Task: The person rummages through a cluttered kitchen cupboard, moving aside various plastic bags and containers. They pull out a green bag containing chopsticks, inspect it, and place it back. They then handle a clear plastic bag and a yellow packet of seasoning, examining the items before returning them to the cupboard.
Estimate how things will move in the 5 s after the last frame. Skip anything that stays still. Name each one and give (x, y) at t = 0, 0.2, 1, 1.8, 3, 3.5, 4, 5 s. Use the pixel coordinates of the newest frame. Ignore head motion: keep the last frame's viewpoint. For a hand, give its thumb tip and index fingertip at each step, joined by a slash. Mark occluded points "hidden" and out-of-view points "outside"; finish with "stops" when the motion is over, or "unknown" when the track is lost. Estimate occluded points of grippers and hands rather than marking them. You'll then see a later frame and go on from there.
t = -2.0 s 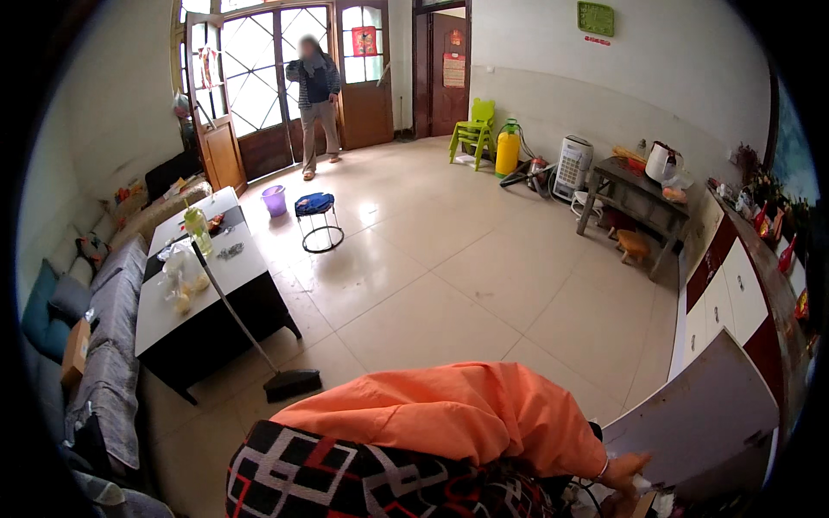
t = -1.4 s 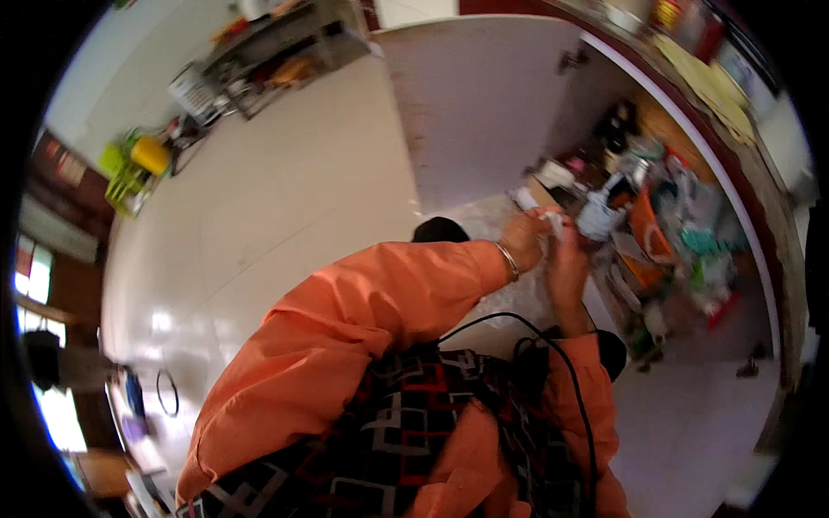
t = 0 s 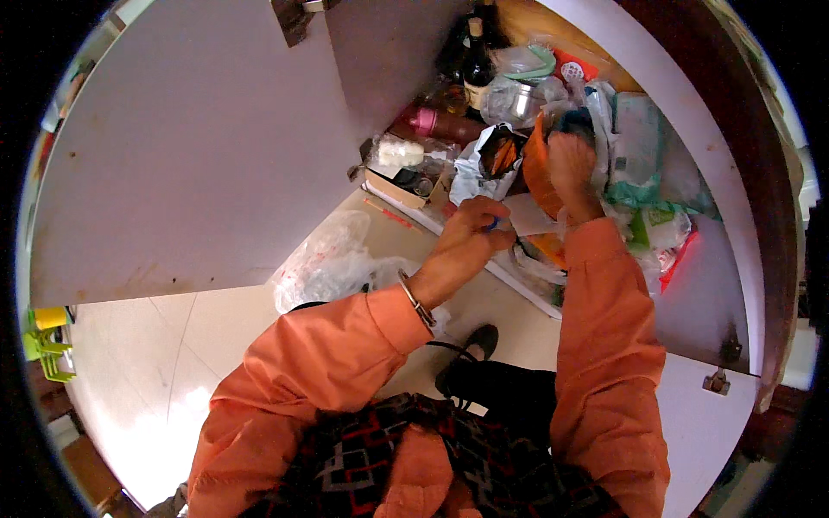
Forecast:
clear plastic packet with white contents: (521, 61) (521, 61) (518, 57) (519, 57) (492, 142) (484, 204) (539, 201) (558, 124)
left hand: (509, 237)/(504, 215) (506, 237)/(502, 216) (498, 228)/(495, 211) (491, 225)/(490, 209) (463, 155)/(464, 137) (472, 202)/(467, 187) (487, 219)/(468, 192) (483, 215)/(471, 190)
right hand: (554, 140)/(555, 139) (557, 148)/(558, 147) (531, 83)/(523, 73) (505, 72)/(517, 61) (540, 158)/(533, 127) (494, 226)/(529, 167) (549, 208)/(551, 183) (558, 158)/(561, 150)

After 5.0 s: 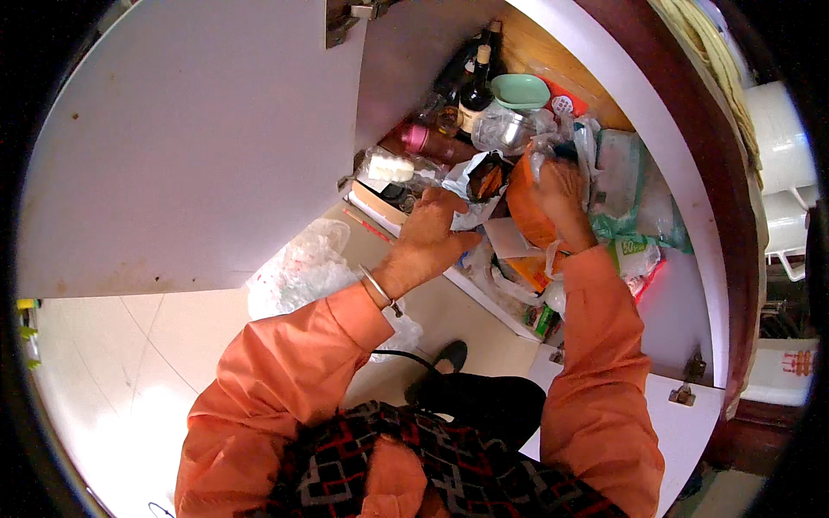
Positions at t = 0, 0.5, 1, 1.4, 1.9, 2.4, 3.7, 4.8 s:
clear plastic bag with steel pot: (508, 129) (508, 129) (508, 129) (508, 129) (525, 128) (508, 125) stops
right hand: (542, 187)/(545, 179) (543, 201)/(544, 180) (549, 187)/(559, 165) (542, 105)/(551, 101) (581, 99)/(578, 97) (550, 112)/(553, 118) (547, 81)/(553, 75) (564, 108)/(561, 99)

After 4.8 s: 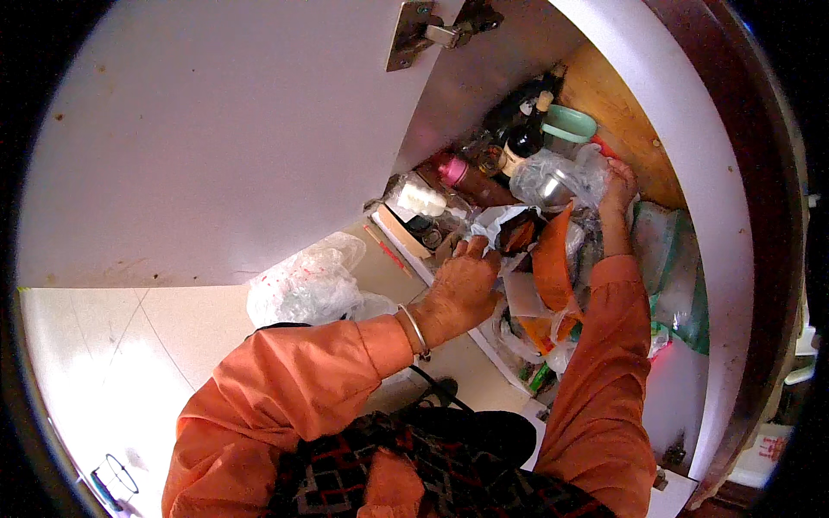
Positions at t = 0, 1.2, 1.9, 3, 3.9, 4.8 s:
white sponge brush in clear wrapper: (422, 199) (422, 199) (422, 199) (459, 169) (516, 438) (496, 458)
left hand: (498, 286)/(491, 274) (500, 288)/(495, 277) (500, 294)/(497, 276) (464, 338)/(467, 333) (523, 381)/(527, 370) (521, 378)/(526, 368)
right hand: (612, 173)/(612, 163) (596, 170)/(596, 166) (567, 193)/(559, 189) (458, 180)/(459, 169) unknown

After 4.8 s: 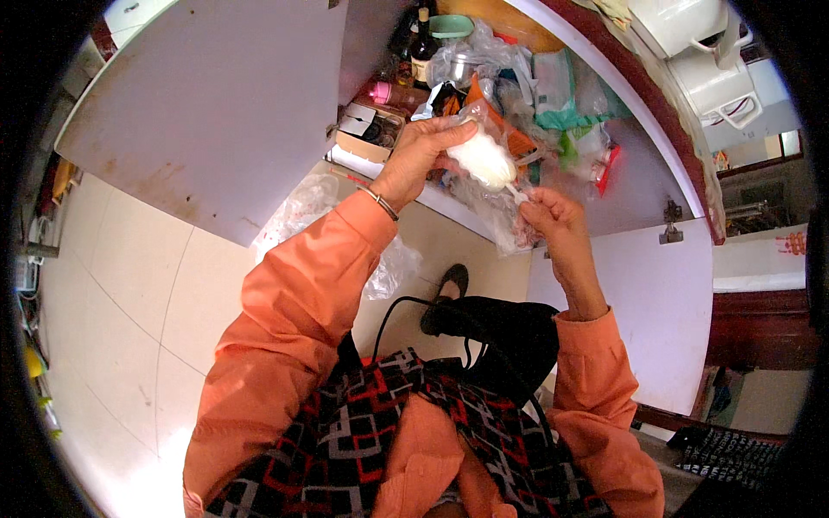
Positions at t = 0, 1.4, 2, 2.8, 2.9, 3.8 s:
white sponge brush in clear wrapper: (483, 158) (475, 155) (497, 132) (478, 93) (488, 66) hidden
left hand: (471, 125)/(477, 133) (470, 158)/(475, 156) (450, 169)/(451, 167) (462, 174)/(462, 170) (463, 169)/(464, 166) (471, 154)/(473, 156)

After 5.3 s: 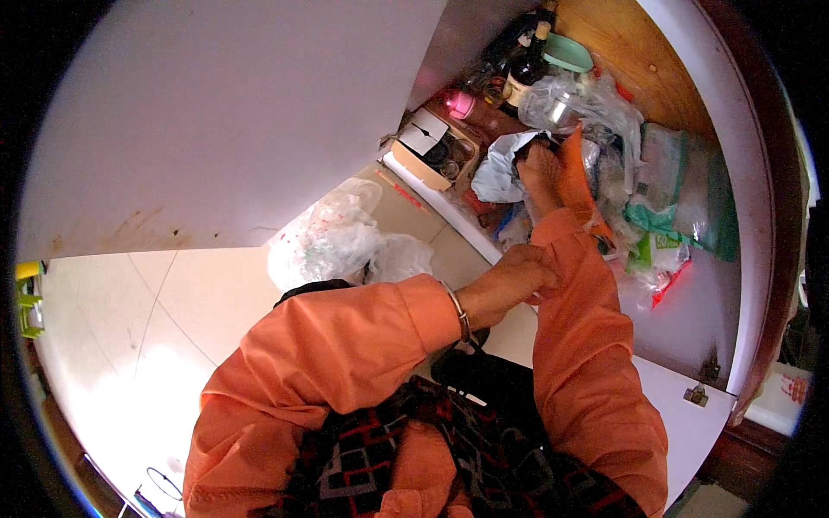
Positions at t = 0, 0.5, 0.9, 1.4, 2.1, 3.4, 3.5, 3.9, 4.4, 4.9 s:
yellow packet of cake mix: hidden (527, 167) (527, 167) (527, 167) (536, 158) (648, 315) (645, 312) (545, 380) (602, 356) (615, 381)
pale blue plastic mailer bag: (506, 167) (509, 168) (508, 170) (511, 168) (511, 165) (554, 143) stops
left hand: (558, 279)/(557, 279) (560, 279)/(562, 281) (562, 277)/(559, 276) (563, 276)/(562, 278) (562, 275)/(563, 276) (575, 222)/(583, 209) (573, 213)/(581, 205) (565, 219)/(546, 227) (559, 155)/(574, 202) (567, 227)/(570, 211)
right hand: (524, 159)/(535, 149) (548, 150)/(552, 142) (538, 166)/(543, 162) (542, 159)/(540, 157) (548, 134)/(556, 134) (663, 256)/(659, 227) (658, 261)/(656, 231) (589, 308)/(563, 259) (588, 291)/(594, 264) (586, 286)/(597, 258)

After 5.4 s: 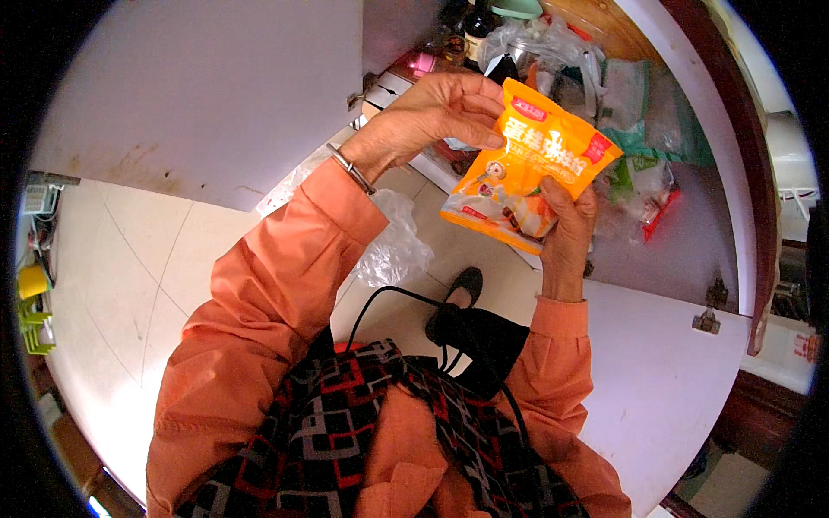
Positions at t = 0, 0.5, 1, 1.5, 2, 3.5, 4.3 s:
yellow packet of cake mix: (528, 168) (530, 168) (529, 167) (527, 166) (526, 168) (520, 173) (509, 176)
left hand: (500, 145)/(519, 113) (501, 141)/(519, 110) (499, 143)/(517, 115) (497, 142)/(515, 112) (518, 153)/(532, 116) (492, 83)/(517, 106) (502, 114)/(502, 118)
right hand: (547, 179)/(555, 157) (546, 179)/(553, 156) (545, 178)/(553, 154) (543, 176)/(550, 154) (539, 179)/(547, 153) (572, 166)/(559, 153) (568, 163)/(549, 147)

